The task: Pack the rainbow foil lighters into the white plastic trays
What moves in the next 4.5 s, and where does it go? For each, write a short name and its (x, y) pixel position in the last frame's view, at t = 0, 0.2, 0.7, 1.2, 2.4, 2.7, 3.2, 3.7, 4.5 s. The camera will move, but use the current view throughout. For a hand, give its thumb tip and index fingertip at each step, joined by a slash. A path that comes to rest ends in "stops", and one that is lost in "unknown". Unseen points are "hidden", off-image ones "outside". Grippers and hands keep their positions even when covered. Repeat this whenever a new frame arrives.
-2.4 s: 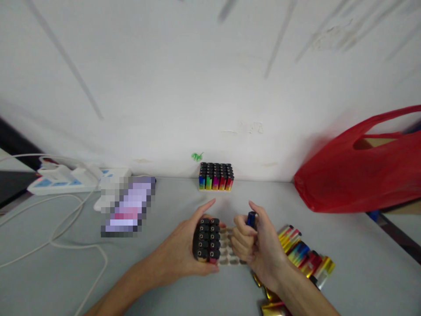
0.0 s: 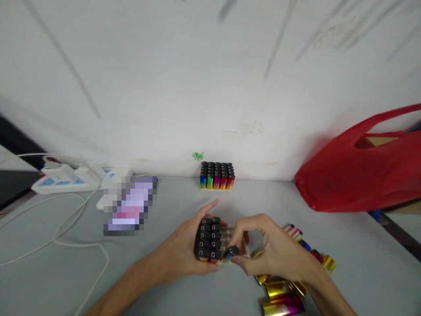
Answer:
gold foil lighter: hidden hidden (282, 256) (270, 245) (262, 219) (262, 218) (257, 219) (254, 220) (234, 227)
left hand: (219, 273)/(219, 202) (218, 271)/(219, 202) (218, 274)/(220, 203) (217, 273)/(219, 204) (219, 291)/(214, 199) (219, 292)/(215, 200) (219, 290)/(216, 202) (217, 290)/(217, 202) (220, 281)/(216, 200)
right hand: (236, 268)/(237, 259) (227, 260)/(226, 251) (272, 252)/(281, 253) (259, 237)/(266, 243) (255, 203)/(267, 231) (257, 200)/(266, 230) (251, 202)/(262, 231) (248, 204)/(259, 232) (232, 213)/(230, 225)

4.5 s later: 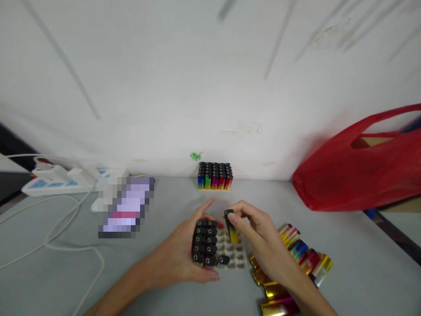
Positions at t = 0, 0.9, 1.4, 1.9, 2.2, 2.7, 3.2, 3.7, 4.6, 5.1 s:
gold foil lighter: (232, 227) (224, 243) (224, 251) stops
green and gold foil lighter: (260, 257) (260, 257) (260, 257) (260, 257) (264, 254) (256, 227) (247, 209) (249, 212) (253, 222) (253, 221)
right hand: (230, 214)/(228, 225) (221, 249)/(221, 253) (236, 218)/(235, 227) (253, 251)/(254, 239) (257, 262)/(255, 242) (253, 235)/(255, 227) (241, 206)/(242, 213) (246, 198)/(243, 221) (247, 201)/(257, 233) (250, 200)/(258, 232)

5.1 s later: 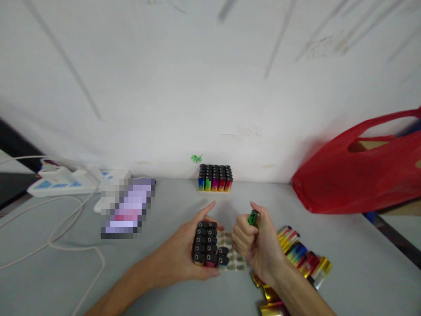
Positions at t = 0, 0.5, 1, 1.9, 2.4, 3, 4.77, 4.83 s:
green and gold foil lighter: (253, 222) (252, 222) (247, 219) (224, 234) (224, 243) stops
right hand: (249, 202)/(257, 233) (248, 203)/(256, 233) (246, 200)/(250, 231) (220, 235)/(222, 233) (223, 230)/(233, 251) (277, 209)/(291, 225) (251, 198)/(250, 220) (252, 198)/(256, 225)

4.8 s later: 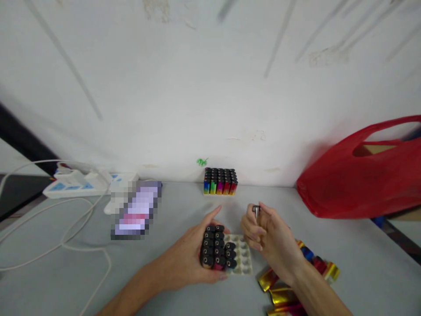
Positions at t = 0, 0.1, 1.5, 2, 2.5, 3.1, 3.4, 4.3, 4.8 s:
gold foil lighter: (256, 217) (259, 218) (258, 224) (250, 225) (229, 229) stops
gold and silver foil lighter: hidden hidden (284, 233) (284, 233) (284, 233) (284, 233) (277, 230) (259, 224) (251, 219)
right hand: (257, 201)/(256, 223) (258, 201)/(262, 228) (253, 212)/(263, 236) (251, 205)/(240, 219) (230, 223)/(223, 219) (236, 219)/(229, 228) (265, 206)/(264, 204) (257, 205)/(257, 222) (249, 202)/(238, 218)

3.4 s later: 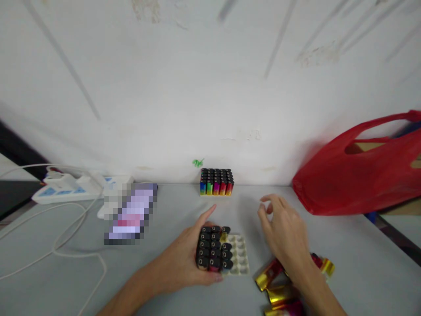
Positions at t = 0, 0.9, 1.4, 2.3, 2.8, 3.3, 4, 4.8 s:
gold and silver foil lighter: (272, 230) (255, 224) (247, 220) (257, 222) (261, 222) (261, 226) (258, 225) (249, 225)
left hand: (220, 284)/(215, 207) (220, 284)/(216, 206) (221, 283)/(217, 207) (220, 284)/(217, 207) (220, 302)/(216, 208) (224, 303)/(215, 207) (223, 296)/(216, 208) (222, 293)/(217, 208)
right hand: (261, 206)/(260, 204) (253, 205)/(253, 222) (245, 203)/(234, 219) (252, 201)/(262, 235) (257, 202)/(264, 236) (253, 211)/(265, 237) (252, 208)/(262, 236) (247, 205)/(240, 221)

